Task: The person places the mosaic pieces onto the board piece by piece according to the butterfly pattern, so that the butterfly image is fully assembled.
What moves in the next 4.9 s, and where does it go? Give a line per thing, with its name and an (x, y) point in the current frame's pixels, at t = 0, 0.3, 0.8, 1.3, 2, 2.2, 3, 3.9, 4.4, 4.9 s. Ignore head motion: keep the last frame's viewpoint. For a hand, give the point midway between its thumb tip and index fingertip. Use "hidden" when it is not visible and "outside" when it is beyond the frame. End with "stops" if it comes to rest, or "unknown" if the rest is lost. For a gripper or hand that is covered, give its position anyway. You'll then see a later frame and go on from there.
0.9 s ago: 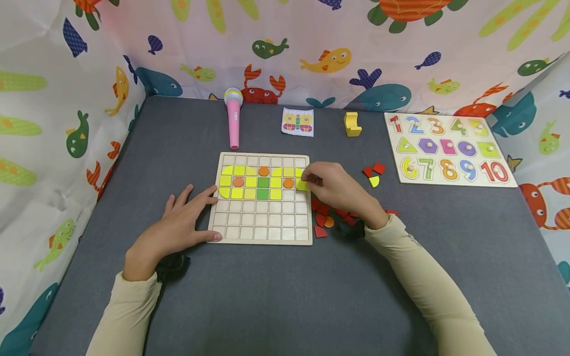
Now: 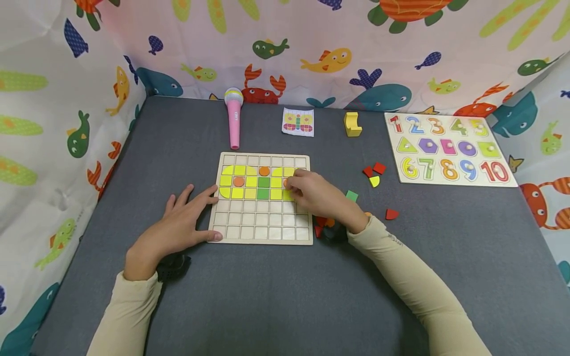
yellow quarter-circle tile: (374, 181) (374, 181) (374, 181) (374, 181) (376, 181) (383, 183) (345, 180) (300, 194) stops
right hand: (290, 194) (291, 199) (320, 190) (365, 179) (376, 183) (379, 184) (345, 179) (302, 191) stops

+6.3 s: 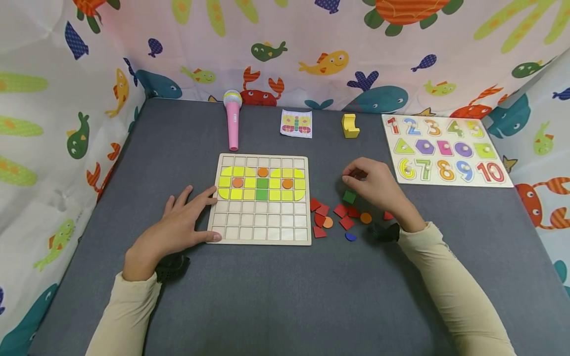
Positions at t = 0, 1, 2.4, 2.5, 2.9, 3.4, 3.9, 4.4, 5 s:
red quarter-circle tile: hidden (365, 172) (265, 181) (258, 186) (233, 196) (222, 206) stops
right hand: (345, 178) (367, 170) (267, 180) (261, 184) (236, 195) (225, 202) (223, 204) (229, 208) (276, 200)

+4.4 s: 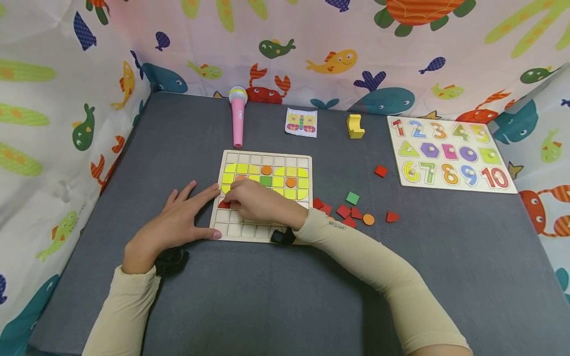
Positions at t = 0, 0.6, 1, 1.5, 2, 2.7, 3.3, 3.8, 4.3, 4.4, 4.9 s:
red square tile: (381, 171) (381, 171) (381, 171) (381, 169) (381, 169) (370, 169) (329, 172) (294, 178) (258, 190) (252, 193) (239, 202)
right hand: (232, 205) (280, 198) (335, 182) (379, 170) (381, 172) (372, 167) (333, 169) (297, 175) (264, 188) (258, 191) (244, 199)

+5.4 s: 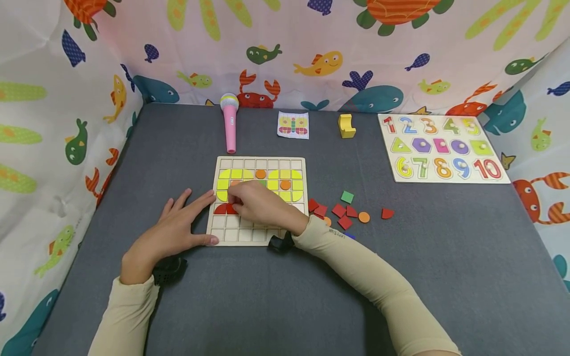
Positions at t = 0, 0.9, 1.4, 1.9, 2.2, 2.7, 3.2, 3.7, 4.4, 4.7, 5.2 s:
red square tile: (321, 211) (321, 211) (321, 211) (321, 211) (320, 210) (326, 197) (320, 181) (285, 181) (251, 199) (245, 208) (243, 210)
right hand: (236, 205) (258, 208) (300, 197) (322, 208) (322, 210) (330, 197) (323, 180) (290, 179) (255, 197) (249, 206) (249, 210)

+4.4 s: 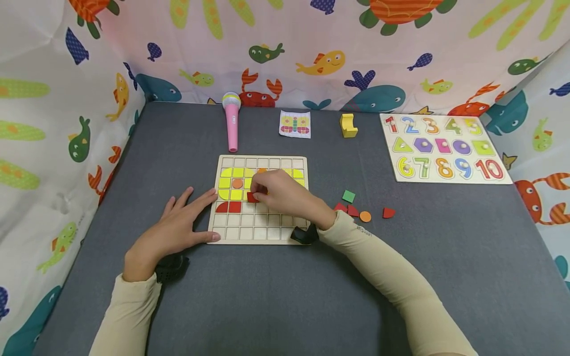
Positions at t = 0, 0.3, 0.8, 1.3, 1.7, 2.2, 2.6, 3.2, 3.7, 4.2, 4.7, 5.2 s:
red square tile: (253, 198) (246, 207) stops
green square tile: (348, 196) (348, 196) (348, 196) (348, 196) (348, 196) (348, 196) (348, 195) (333, 187) (299, 190) (267, 203) (259, 208) (260, 208)
right hand: (257, 196) (251, 205) (250, 209) (273, 208) (309, 197) (347, 191) (348, 196) (336, 185) (303, 188) (271, 200) (262, 204) (267, 207)

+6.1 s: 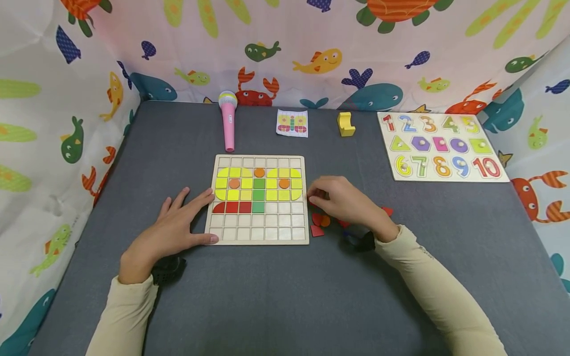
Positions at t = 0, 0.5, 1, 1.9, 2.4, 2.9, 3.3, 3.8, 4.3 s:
red square tile: (338, 209) (338, 209) (343, 195) (286, 198) (271, 206) stops
right hand: (310, 199) (333, 205) (344, 197) (289, 195) (273, 202) (274, 205) (274, 206) (290, 212) (331, 202)

